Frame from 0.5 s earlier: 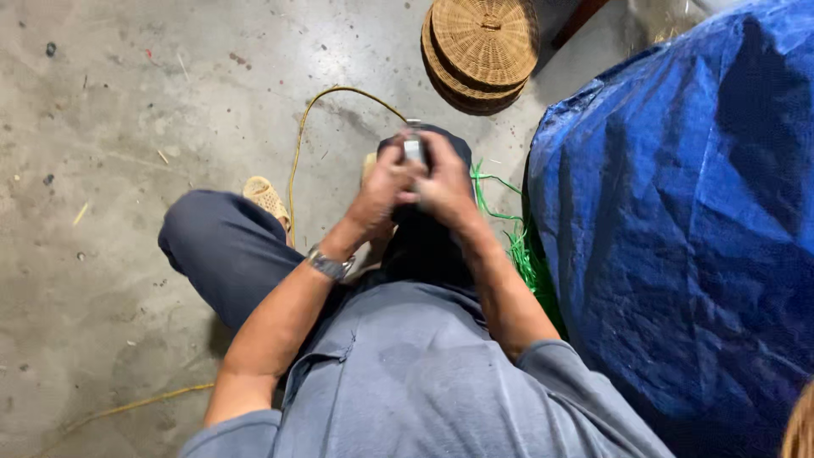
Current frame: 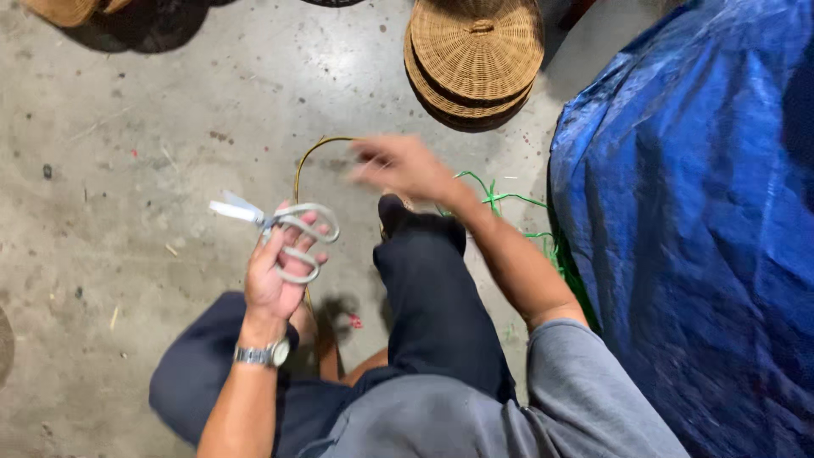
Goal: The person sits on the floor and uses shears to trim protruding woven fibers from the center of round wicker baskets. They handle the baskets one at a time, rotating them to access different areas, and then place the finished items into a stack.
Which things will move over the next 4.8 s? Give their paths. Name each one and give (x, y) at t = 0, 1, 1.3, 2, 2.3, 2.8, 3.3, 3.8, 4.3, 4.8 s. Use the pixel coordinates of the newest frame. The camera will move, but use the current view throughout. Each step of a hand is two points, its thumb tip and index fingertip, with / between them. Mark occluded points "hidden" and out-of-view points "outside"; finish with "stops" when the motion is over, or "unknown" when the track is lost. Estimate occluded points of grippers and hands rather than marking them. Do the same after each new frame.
grey-handled metal shears: (277, 229) (273, 235) (279, 231) (274, 238) (267, 254) (261, 276) (257, 278) (249, 267) (245, 273) (260, 274)
round wicker lid: (478, 36) (467, 43) (465, 37) (424, 65) (414, 123) (377, 154) (406, 138) (572, 174) (572, 199) (552, 200)
stack of round wicker lids: (468, 79) (457, 77) (459, 73) (459, 59) (448, 130) (439, 150) (448, 145) (537, 207) (526, 235) (494, 237)
left hand: (272, 232)/(287, 206) (269, 231)/(281, 226) (274, 227)/(284, 219) (270, 233)/(279, 220) (262, 251)/(271, 234) (253, 274)/(260, 254) (253, 275)/(262, 256) (247, 268)/(252, 245) (243, 274)/(247, 249) (263, 271)/(265, 245)
right hand: (364, 180)/(360, 150) (480, 105)/(484, 106) (488, 98)/(494, 106) (462, 132)/(484, 115) (446, 183)/(459, 148) (434, 205)/(434, 180) (445, 186)/(448, 159) (603, 248)/(614, 212) (617, 281)/(618, 244) (608, 282)/(600, 248)

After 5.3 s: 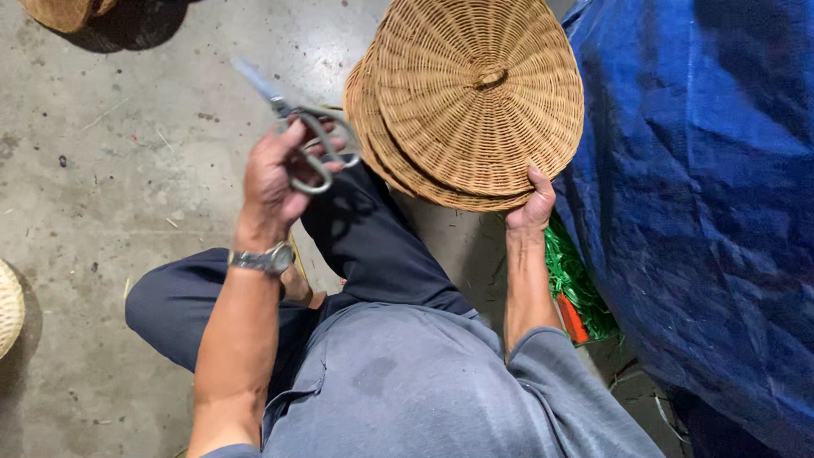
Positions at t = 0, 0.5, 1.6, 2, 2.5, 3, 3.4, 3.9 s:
grey-handled metal shears: (299, 127) (406, 126) (404, 113) (301, 40) (280, 74) (102, 118) (78, 198) (13, 303)
round wicker lid: (480, 87) (484, 97) (470, 100) outside (377, 43) (194, 91) (119, 113) (12, 183)
stack of round wicker lids: (439, 130) (459, 138) (456, 153) (414, 98) (413, 132) (423, 135) (426, 96) (400, 32)
left hand: (293, 123)/(314, 120) (405, 125)/(413, 124) (413, 118)/(408, 121) (297, 27)/(291, 19) (287, 71)/(282, 63) (102, 106)/(100, 98) (75, 191)/(71, 180) outside
right hand: (532, 170)/(527, 147) (513, 182)/(510, 163) (511, 181)/(508, 163) (481, 43)/(468, 15) (486, 105)/(457, 88) (459, 160)/(451, 155) (465, 144)/(468, 128) (472, 91)/(466, 68)

